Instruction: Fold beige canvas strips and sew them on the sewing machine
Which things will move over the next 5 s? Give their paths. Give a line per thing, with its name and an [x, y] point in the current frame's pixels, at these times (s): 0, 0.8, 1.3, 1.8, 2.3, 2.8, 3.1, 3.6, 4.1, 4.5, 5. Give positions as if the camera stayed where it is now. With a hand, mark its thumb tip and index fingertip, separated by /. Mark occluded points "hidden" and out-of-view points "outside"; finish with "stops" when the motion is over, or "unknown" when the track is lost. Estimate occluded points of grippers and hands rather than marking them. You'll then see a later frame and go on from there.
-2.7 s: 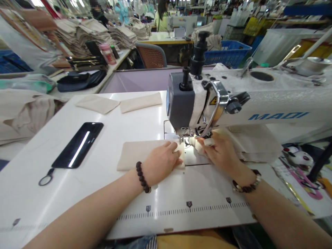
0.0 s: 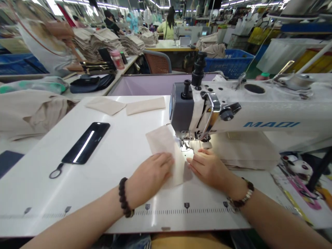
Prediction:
beige canvas strip: [166, 152] [173, 139] [172, 138] [171, 137] [169, 128] [168, 127] [155, 135] [152, 156] [155, 151] [155, 138] [153, 135]
left hand: [170, 171]/[174, 164] [179, 154]/[179, 152] [179, 153]/[180, 150] [180, 162]/[178, 164] [180, 149]/[178, 150] [180, 147]/[178, 150] [179, 153]/[175, 154] [185, 168]/[180, 165] [180, 165]/[183, 167] [179, 152]/[182, 154] [179, 149]/[180, 146]
right hand: [190, 164]/[188, 164] [185, 165]/[183, 161] [186, 165]/[184, 160] [186, 166]/[184, 162] [186, 161]/[185, 159] [185, 160]/[186, 160] [187, 160]/[183, 155] [191, 159]/[184, 157] [191, 163]/[188, 165] [190, 158]/[185, 153] [191, 159]/[184, 154]

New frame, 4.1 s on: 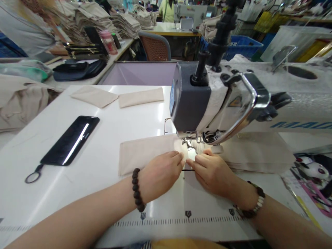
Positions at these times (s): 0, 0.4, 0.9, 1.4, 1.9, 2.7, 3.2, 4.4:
beige canvas strip: [151, 152] [152, 136] [150, 133] [146, 101] stops
beige canvas strip: [254, 150] [254, 150] [254, 150] [254, 150] [246, 150] [250, 190] [191, 208] [156, 182]
left hand: [181, 167]/[184, 168] [179, 151]/[184, 154] [179, 149]/[181, 145] [166, 139]/[168, 127] [170, 151]/[174, 147] [214, 189]/[239, 176] [147, 199]/[161, 196] [124, 183]/[130, 168]
right hand: [194, 165]/[189, 166] [193, 159]/[186, 152] [193, 161]/[185, 154] [209, 165]/[206, 161] [236, 149]/[238, 156] [262, 207]/[263, 224] outside/[212, 215] [189, 188]/[183, 179]

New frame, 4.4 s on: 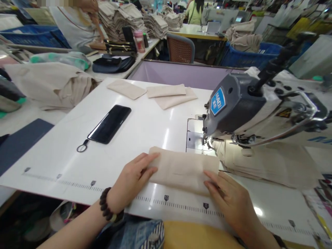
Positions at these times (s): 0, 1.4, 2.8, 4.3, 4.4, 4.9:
beige canvas strip: [183, 170] [180, 170] [181, 168] [199, 136] [199, 136] [197, 134]
left hand: [154, 166]/[158, 155] [156, 167]/[157, 160] [182, 180]/[181, 165] [200, 154]/[200, 144] [200, 153]/[201, 143] [201, 151]/[200, 141]
right hand: [210, 182]/[204, 173] [208, 181]/[205, 180] [185, 185]/[182, 169] [215, 164]/[207, 160] [214, 164]/[207, 159] [214, 161]/[206, 155]

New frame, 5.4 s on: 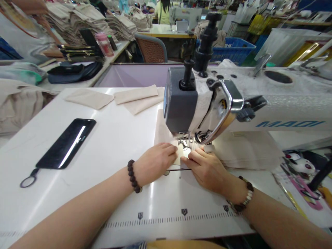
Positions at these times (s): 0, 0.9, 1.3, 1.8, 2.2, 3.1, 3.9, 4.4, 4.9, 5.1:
beige canvas strip: [168, 136] [164, 125] [164, 125] [163, 127] [146, 160] [149, 144] [147, 135] [132, 125] [166, 147] [167, 140]
left hand: [176, 159]/[175, 158] [177, 149]/[176, 149] [177, 147]/[175, 151] [176, 149]/[176, 147] [179, 174]/[176, 170] [175, 157]/[179, 160] [174, 151]/[178, 147] [131, 118]/[137, 100] [174, 167]/[174, 163] [176, 158]/[176, 155]
right hand: [190, 164]/[182, 160] [190, 158]/[182, 153] [190, 157]/[183, 152] [190, 157]/[183, 154] [191, 162]/[183, 160] [190, 158]/[184, 158] [190, 158]/[185, 157] [191, 157]/[183, 155] [189, 161]/[183, 159] [191, 162]/[184, 162]

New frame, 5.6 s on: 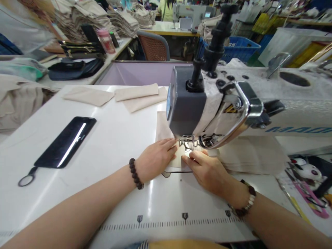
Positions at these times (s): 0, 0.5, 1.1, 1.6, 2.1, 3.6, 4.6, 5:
beige canvas strip: [169, 138] [168, 136] [167, 132] [166, 126] [164, 125] [150, 137] [152, 112] [152, 112]
left hand: [176, 154]/[176, 153] [176, 155]/[177, 154] [178, 157]/[180, 155] [178, 151]/[176, 153] [177, 150]/[177, 149] [178, 150]/[182, 149] [169, 147]/[168, 134] [173, 160]/[174, 144]
right hand: [191, 163]/[184, 159] [191, 162]/[183, 158] [191, 161]/[184, 158] [190, 160]/[184, 158] [191, 160]/[185, 159] [190, 161]/[185, 160] [210, 165]/[205, 165] [228, 156]/[228, 162]

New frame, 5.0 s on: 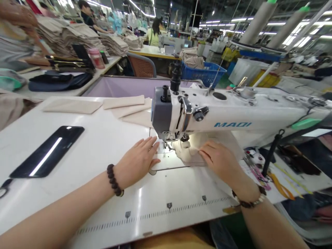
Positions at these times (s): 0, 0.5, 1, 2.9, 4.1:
beige canvas strip: [213, 147] [216, 156] [211, 184] hidden [139, 179]
left hand: [158, 158]/[159, 145] [176, 182]/[188, 162] [184, 190]/[186, 196] unknown
right hand: [201, 151]/[201, 156] [218, 176]/[216, 184] [232, 172]/[228, 160] [207, 145]/[202, 132] [173, 182]/[167, 170]

